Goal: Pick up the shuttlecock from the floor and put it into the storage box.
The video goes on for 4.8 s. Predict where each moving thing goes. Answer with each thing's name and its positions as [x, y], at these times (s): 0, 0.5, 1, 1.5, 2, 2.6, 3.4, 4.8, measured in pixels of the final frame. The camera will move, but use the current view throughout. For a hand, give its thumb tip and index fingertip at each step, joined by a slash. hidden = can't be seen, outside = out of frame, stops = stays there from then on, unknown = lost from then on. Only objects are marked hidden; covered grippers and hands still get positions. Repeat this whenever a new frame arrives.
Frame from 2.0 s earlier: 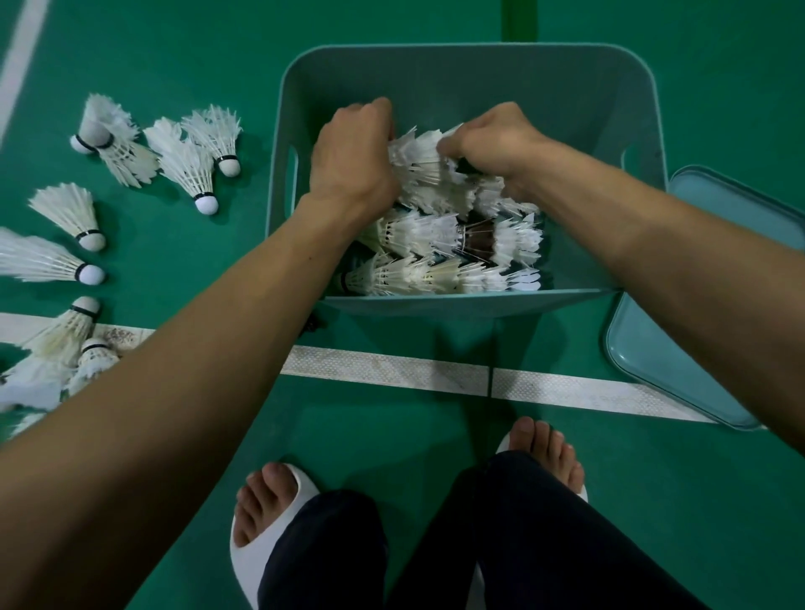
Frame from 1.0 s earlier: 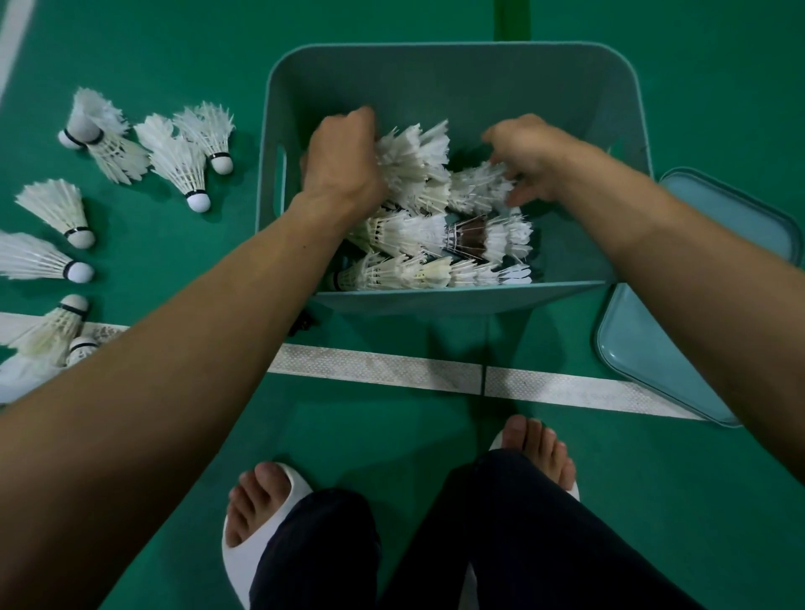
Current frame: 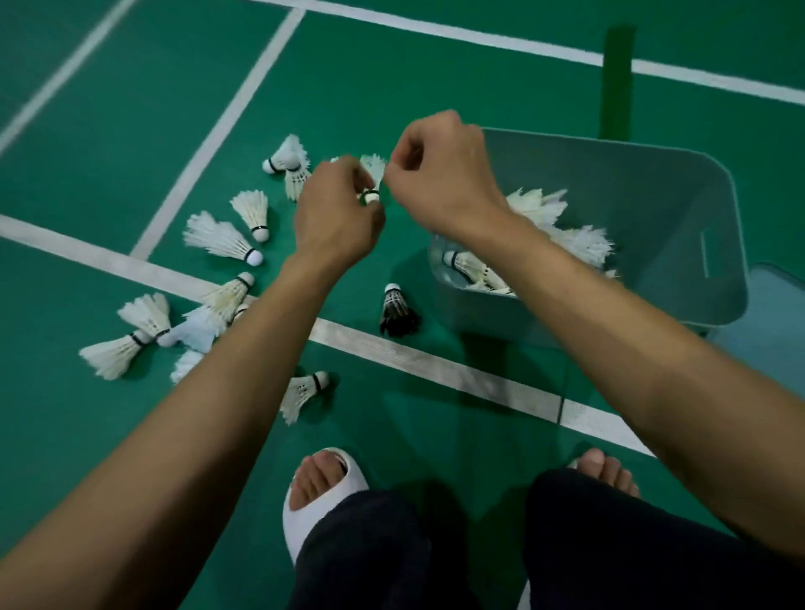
black-feathered shuttlecock: [398, 311] [398, 311] [398, 311] [371, 319] [343, 328] [340, 326] [624, 209] [569, 214]
white shuttlecock: [302, 394] [302, 394] [302, 394] [281, 421] [314, 376] [323, 368] [524, 232] [546, 265]
white shuttlecock: hidden [155, 367] [155, 367] [155, 367] [240, 323] [261, 312] [579, 147] [666, 191]
left hand: [375, 204]/[370, 190] [324, 390]/[304, 335] [263, 359]/[266, 340] [284, 370]/[244, 355] [308, 306]/[282, 309] [296, 294]/[284, 301] [556, 132]/[505, 183] [566, 224]/[568, 234]
right hand: [396, 167]/[391, 179] [364, 327]/[367, 322] [365, 312]/[360, 270] [377, 320]/[368, 276] [366, 300]/[361, 296] [333, 327]/[342, 309] [646, 184]/[645, 195] [681, 188]/[672, 198]

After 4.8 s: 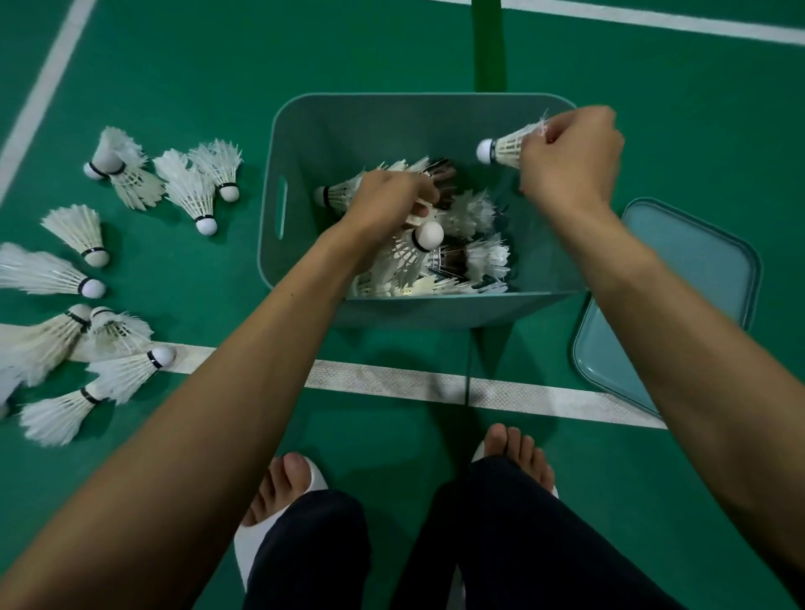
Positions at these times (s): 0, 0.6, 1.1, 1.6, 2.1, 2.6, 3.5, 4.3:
white shuttlecock: [413, 248] [401, 265] [443, 171] [517, 152] [479, 181] stops
white shuttlecock: [513, 147] [465, 182] [464, 181] [463, 180] [463, 180] [463, 180] hidden hidden
white shuttlecock: [60, 415] [60, 415] [60, 415] [60, 415] [60, 415] [60, 415] hidden [120, 343]
white shuttlecock: [130, 372] [130, 372] [130, 372] [130, 372] [130, 372] [130, 372] [130, 372] [97, 324]
white shuttlecock: [118, 332] [118, 332] [118, 332] [118, 332] [118, 332] [118, 332] [118, 332] [132, 271]
left hand: [426, 198]/[434, 207] [427, 271]/[442, 245] [432, 141]/[428, 153] [397, 195]/[410, 171] [390, 225]/[400, 168] [380, 209]/[393, 154] [58, 372]/[57, 368] [133, 338]/[113, 333]
right hand: [536, 140]/[532, 151] [472, 176]/[473, 172] [482, 182]/[483, 227] [557, 148]/[547, 158] [491, 184]/[489, 183] [501, 151]/[507, 154] [135, 306]/[117, 310] [84, 295]/[131, 274]

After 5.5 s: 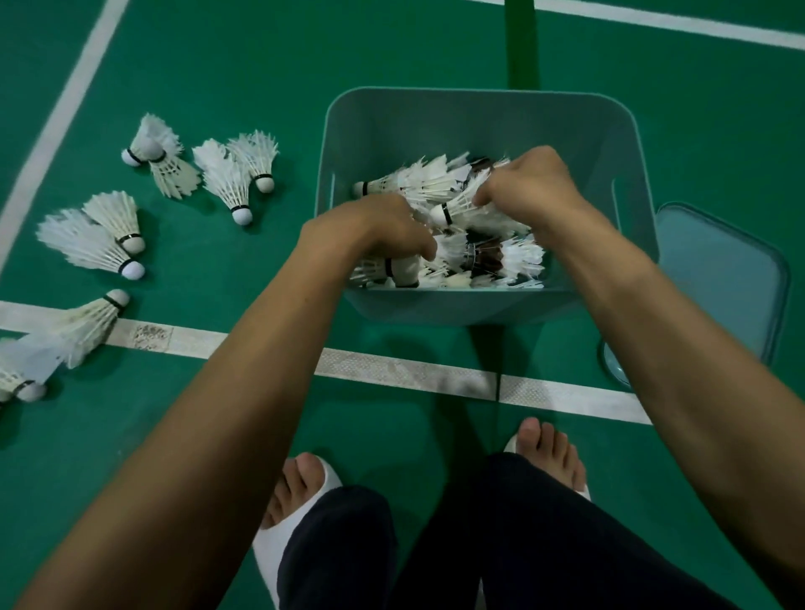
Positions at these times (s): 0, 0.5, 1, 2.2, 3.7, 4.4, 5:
white shuttlecock: [384, 269] [391, 278] [394, 282] hidden [409, 175] [419, 236] [428, 236]
white shuttlecock: [440, 249] [431, 239] [427, 239] [426, 234] hidden hidden hidden
left hand: [436, 252]/[407, 247] [434, 275]/[416, 266] [437, 276]/[417, 244] [433, 283]/[408, 240] [396, 142]/[402, 147] [386, 218]/[389, 212] [390, 213]/[407, 204]
right hand: [474, 200]/[482, 197] [423, 224]/[419, 224] [389, 224]/[407, 223] [438, 227]/[445, 224] [446, 168]/[444, 204] [429, 217]/[434, 211] [439, 222]/[441, 222]

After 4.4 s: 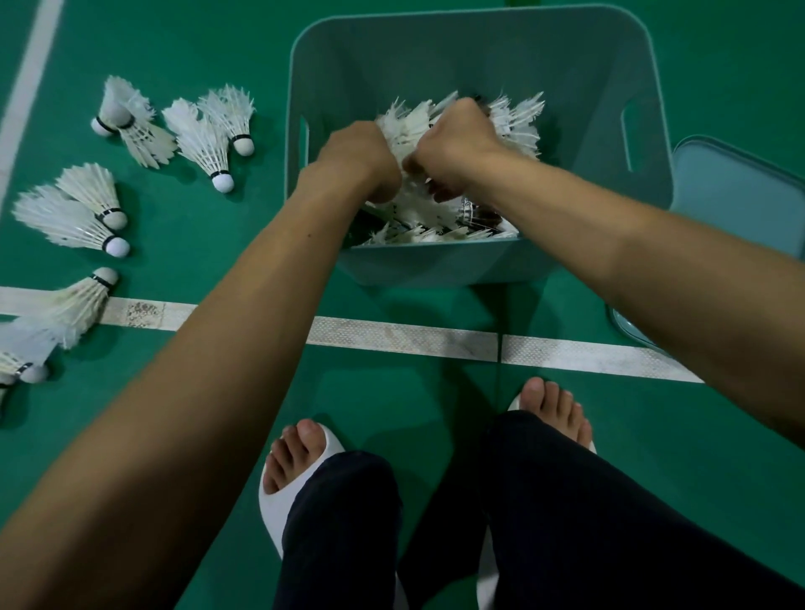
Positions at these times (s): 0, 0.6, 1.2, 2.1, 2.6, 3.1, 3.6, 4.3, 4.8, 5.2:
cream-white shuttlecock: [85, 297] [85, 297] [85, 297] [85, 297] [95, 291] [172, 258] [124, 214] [475, 112] [491, 177] [461, 170]
white shuttlecock: [62, 318] [62, 318] [62, 318] [55, 316] [52, 314] [62, 287] [4, 264] [373, 26] [392, 97] [386, 96]
bluish-white shuttlecock: [31, 338] [31, 338] [31, 338] hidden hidden hidden hidden [387, 89] [410, 137] [404, 139]
white shuttlecock: [14, 363] [14, 363] [14, 363] [14, 363] [37, 351] [86, 336] [141, 319] [390, 191] [388, 208] [380, 208]
left hand: [369, 171]/[373, 164] [373, 165]/[392, 154] [354, 145]/[385, 131] [100, 309]/[8, 288] [94, 323]/[66, 303] [95, 303]/[65, 282] [74, 261]/[75, 273] [389, 54]/[395, 91] [412, 100]/[404, 133] [395, 95]/[392, 128]
right hand: [417, 168]/[424, 161] [430, 174]/[432, 173] [448, 93]/[455, 95] [87, 238]/[90, 226] [89, 295]/[79, 291] [175, 273]/[166, 246] [114, 206]/[122, 197] [500, 91]/[509, 106] [493, 166]/[513, 165] [477, 167]/[485, 166]

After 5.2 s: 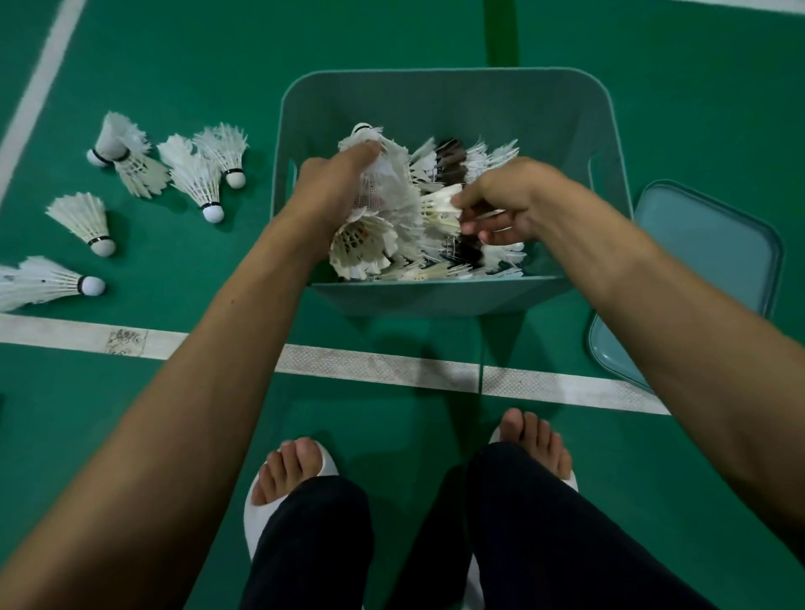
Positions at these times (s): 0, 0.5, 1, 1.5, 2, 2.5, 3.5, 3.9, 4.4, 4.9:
cream-white shuttlecock: [440, 210] [427, 222] [430, 222] stops
white shuttlecock: [369, 145] [382, 147] [455, 147] [497, 149] [463, 214] [460, 214] hidden hidden hidden hidden
bluish-white shuttlecock: [384, 185] [387, 196] [421, 167] [430, 196] [388, 172] [389, 166] [490, 212] [483, 212] [475, 211] [475, 211]
white shuttlecock: [364, 244] [368, 249] [380, 261] [376, 262] [366, 237] [380, 238] [383, 216] [390, 222] [404, 223] [510, 175]
left hand: [377, 144]/[375, 171] [395, 155]/[397, 177] [451, 183]/[445, 185] [443, 198]/[414, 195] [405, 146]/[383, 178] [368, 155]/[386, 176] [357, 169]/[350, 166] [352, 188]/[367, 165] [397, 209]/[400, 179] [420, 176]/[409, 163]
right hand: [456, 207]/[463, 207] [440, 216]/[440, 219] [451, 139]/[457, 193] [499, 160]/[507, 144] [475, 227]/[466, 208] [486, 191]/[473, 176] [505, 202]/[507, 194] [492, 211]/[495, 197] [497, 185]/[511, 185] [528, 156]/[537, 153]

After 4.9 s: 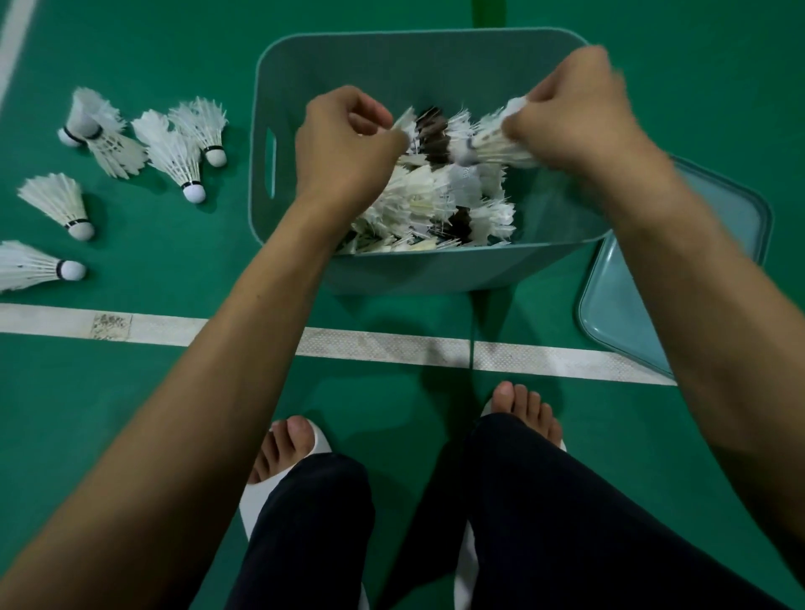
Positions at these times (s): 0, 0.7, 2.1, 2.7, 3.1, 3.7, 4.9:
white shuttlecock: [494, 142] [490, 172] hidden hidden hidden hidden hidden
frayed white shuttlecock: [204, 130] [204, 130] [204, 130] [204, 130] [200, 142] [180, 51] [349, 238]
nested white shuttlecocks: [174, 155] [174, 155] [174, 155] [174, 155] [174, 143] [140, 129] [348, 150]
left hand: [402, 145]/[390, 131] [368, 208]/[381, 177] [336, 151]/[346, 112] [163, 216]/[137, 205] [197, 156]/[116, 100] [119, 93]/[106, 85] [360, 101]/[357, 78]
right hand: [512, 122]/[521, 120] [511, 150]/[517, 133] [352, 72]/[388, 126] [132, 107]/[150, 116] [187, 130]/[183, 129] [118, 20]/outside [364, 209]/[360, 223]

